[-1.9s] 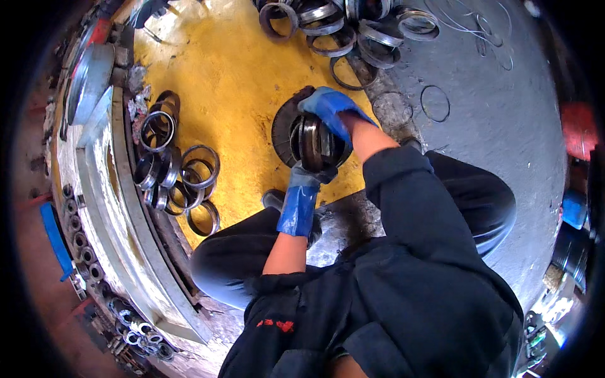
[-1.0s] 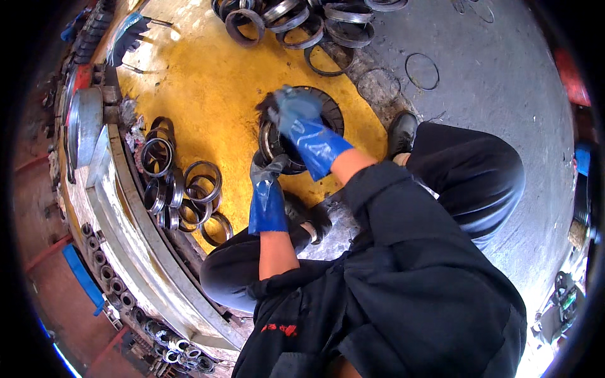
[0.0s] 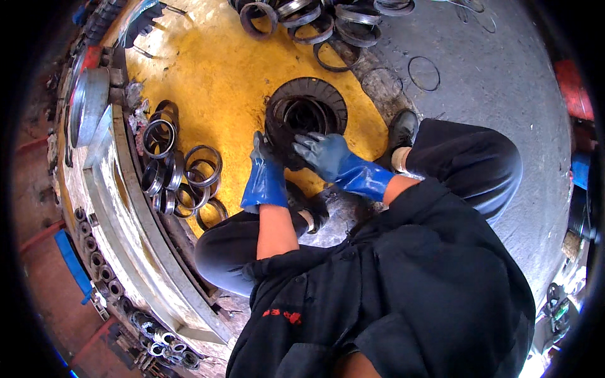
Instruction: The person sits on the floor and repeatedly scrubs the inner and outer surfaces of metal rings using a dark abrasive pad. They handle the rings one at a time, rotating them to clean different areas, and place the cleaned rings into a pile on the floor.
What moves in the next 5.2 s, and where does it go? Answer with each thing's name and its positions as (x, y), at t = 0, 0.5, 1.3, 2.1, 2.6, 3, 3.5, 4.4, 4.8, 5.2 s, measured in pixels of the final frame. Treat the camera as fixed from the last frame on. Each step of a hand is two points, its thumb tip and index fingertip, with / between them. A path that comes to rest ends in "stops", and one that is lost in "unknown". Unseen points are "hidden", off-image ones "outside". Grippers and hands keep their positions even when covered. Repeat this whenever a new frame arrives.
dark abrasive pad: (286, 146) (305, 94) (316, 110) (343, 103) (304, 113) (311, 127) (267, 140) (352, 72) (357, 68) (363, 62)
metal ring: (291, 132) (297, 129) (309, 116) (149, 169) (149, 181) stops
metal ring: (358, 33) (358, 33) (358, 33) (358, 33) (358, 33) (358, 33) (358, 33) (358, 33) (358, 33) (347, 40)
left hand: (257, 131)/(275, 124) (262, 131)/(273, 124) (283, 118)/(291, 118) (138, 191)/(135, 190) (184, 120)/(195, 112) (261, 119)/(293, 96) (262, 118)/(276, 108) (263, 107)/(256, 96) (249, 112)/(261, 111) (258, 103)/(265, 100)
right hand: (312, 157)/(298, 142) (321, 103)/(304, 93) (315, 102)/(303, 106) (353, 87)/(341, 86) (311, 98)/(300, 91) (312, 112)/(305, 102) (288, 109)/(292, 83) (348, 68)/(349, 62) (345, 77)/(345, 76) (348, 55)/(355, 48)

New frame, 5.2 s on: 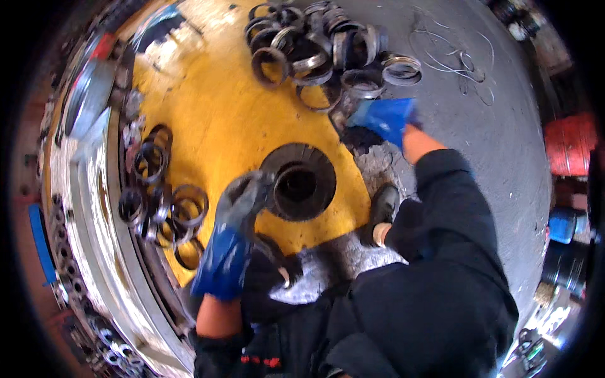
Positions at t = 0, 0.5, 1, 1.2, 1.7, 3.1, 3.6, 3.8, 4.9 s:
dark abrasive pad: (359, 139) (316, 183) (335, 193) (318, 196) (290, 176) (294, 209) (303, 216) (294, 210) (249, 189)
metal ring: (348, 112) (306, 176) (294, 193) (295, 193) (288, 192) (294, 189) (296, 190) (291, 190) (273, 198)
left hand: (258, 179)/(264, 174) (292, 178)/(295, 168) (270, 182)/(275, 178) (274, 179)/(278, 176) (273, 175)/(272, 175) (272, 173)/(277, 172) (271, 173)/(277, 172) (268, 173)/(275, 172) (262, 175)/(269, 167)
right hand: (347, 130)/(354, 122) (310, 184)/(310, 177) (336, 174)/(329, 178) (316, 199)/(326, 183) (295, 185)/(293, 175) (299, 212)/(295, 205) (298, 213)/(294, 209) (289, 191)/(285, 195) (267, 193)/(254, 173)

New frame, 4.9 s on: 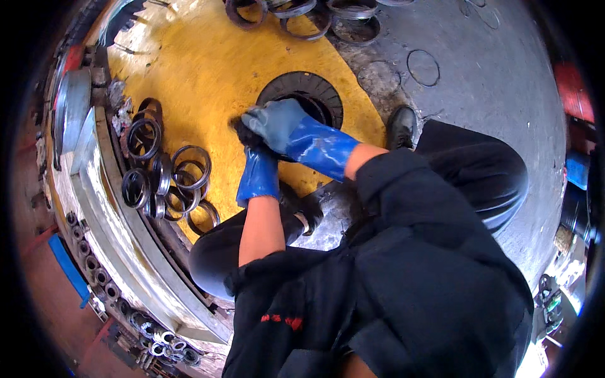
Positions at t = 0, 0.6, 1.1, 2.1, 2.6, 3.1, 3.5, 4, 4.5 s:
dark abrasive pad: (246, 130) (326, 115) (297, 159) (302, 119) (321, 80) (291, 111) (284, 85) (289, 104) (292, 75)
metal ring: (279, 137) (289, 126) (273, 129) (290, 120) (309, 111) (301, 128) (308, 119) (314, 126) (312, 113)
left hand: (262, 115)/(268, 106) (257, 121)/(267, 112) (257, 116)/(262, 110) (268, 112)/(285, 110) (309, 111)/(319, 100) (295, 108)/(308, 100) (320, 120)/(325, 111) (315, 120)/(326, 115) (326, 125)/(326, 119)
right hand: (267, 130)/(248, 112) (326, 129)/(327, 123) (308, 164)/(301, 160) (303, 121)/(302, 118) (332, 97)/(334, 65) (280, 106)/(290, 98) (278, 89)/(287, 80) (285, 112)/(289, 86) (284, 82)/(288, 80)

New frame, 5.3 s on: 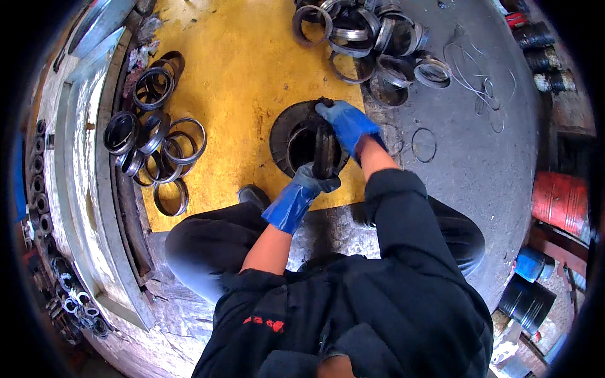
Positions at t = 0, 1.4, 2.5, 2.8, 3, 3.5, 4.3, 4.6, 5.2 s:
dark abrasive pad: (321, 107) (316, 150) (325, 109) (326, 106) (325, 130) (327, 108) (325, 108) (323, 105) (334, 108)
metal ring: (324, 149) (314, 166) (321, 155) (320, 151) (318, 159) (322, 155) (321, 154) (318, 150) (324, 156)
left hand: (338, 181)/(334, 169) (323, 164)/(328, 156) (333, 188)/(328, 182) (331, 181)/(327, 172) (321, 167)/(325, 160) (332, 189)/(328, 183) (330, 192)/(327, 182) (326, 173)/(324, 167) (329, 188)/(328, 179)
right hand: (317, 110)/(323, 109) (314, 159)/(327, 133) (317, 120)/(320, 114) (321, 115)/(319, 111) (321, 140)/(336, 123) (318, 113)/(322, 113) (319, 117)/(318, 116) (318, 113)/(317, 111) (323, 113)/(327, 110)

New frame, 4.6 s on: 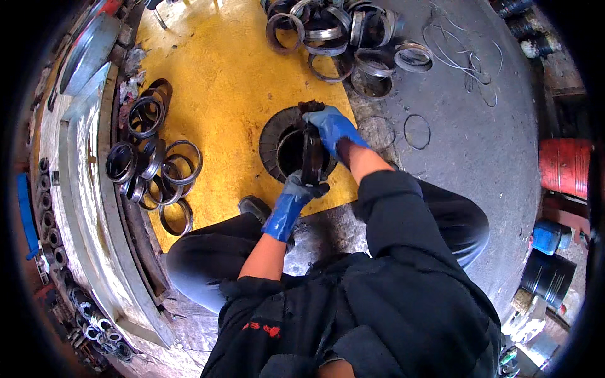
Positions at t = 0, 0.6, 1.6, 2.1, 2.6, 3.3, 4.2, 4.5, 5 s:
dark abrasive pad: (311, 109) (320, 110) (312, 113) (333, 100) (327, 119) (313, 133) (309, 150) (314, 146) (319, 179)
metal ring: (312, 154) (320, 160) (309, 161) (296, 147) (278, 144) (277, 150) (281, 147) (286, 148) (301, 144)
left hand: (323, 176)/(320, 170) (328, 190)/(327, 181) (324, 183)/(320, 172) (317, 177)/(307, 159) (277, 151)/(270, 140) (263, 153)/(267, 144) (253, 144)/(264, 139) (254, 143)/(264, 139) (292, 146)/(290, 138)
right hand: (306, 117)/(306, 116) (310, 117)/(315, 113) (304, 122)/(310, 117) (338, 98)/(329, 100) (318, 124)/(320, 114) (313, 134)/(321, 131) (319, 157)/(308, 146) (324, 154)/(317, 134) (324, 164)/(318, 157)

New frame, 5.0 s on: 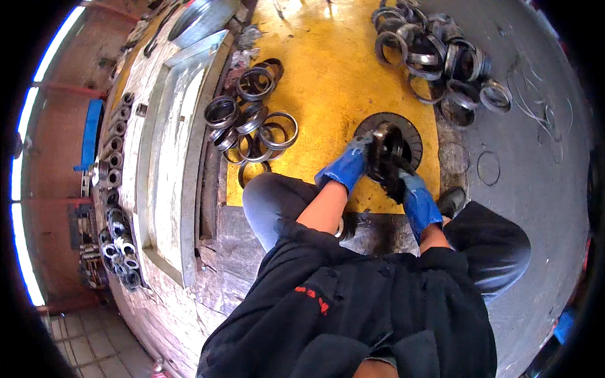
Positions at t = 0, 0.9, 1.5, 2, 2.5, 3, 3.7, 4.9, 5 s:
dark abrasive pad: (394, 180) (395, 168) (438, 145) (453, 128) (457, 119) (431, 151) (437, 179) (392, 148) (392, 146)
metal ring: (385, 151) (224, 110) (232, 105) stops
metal ring: (458, 112) (458, 112) (458, 112) (458, 112) (457, 97) (420, 127) (390, 154) (379, 160) (379, 162)
left hand: (379, 142)/(379, 136) (208, 98)/(219, 95) (394, 141)/(391, 142) (399, 146)/(396, 142) (393, 141)/(391, 137) (371, 116)/(369, 116) (383, 137)/(381, 136) (373, 131)/(371, 127) (373, 131)/(372, 126)
right hand: (402, 167)/(398, 160) (407, 160)/(400, 155) (442, 136)/(436, 132) (452, 127)/(452, 126) (462, 112)/(464, 111) (430, 137)/(428, 136) (444, 169)/(438, 166) (396, 135)/(389, 136) (398, 133)/(392, 133)

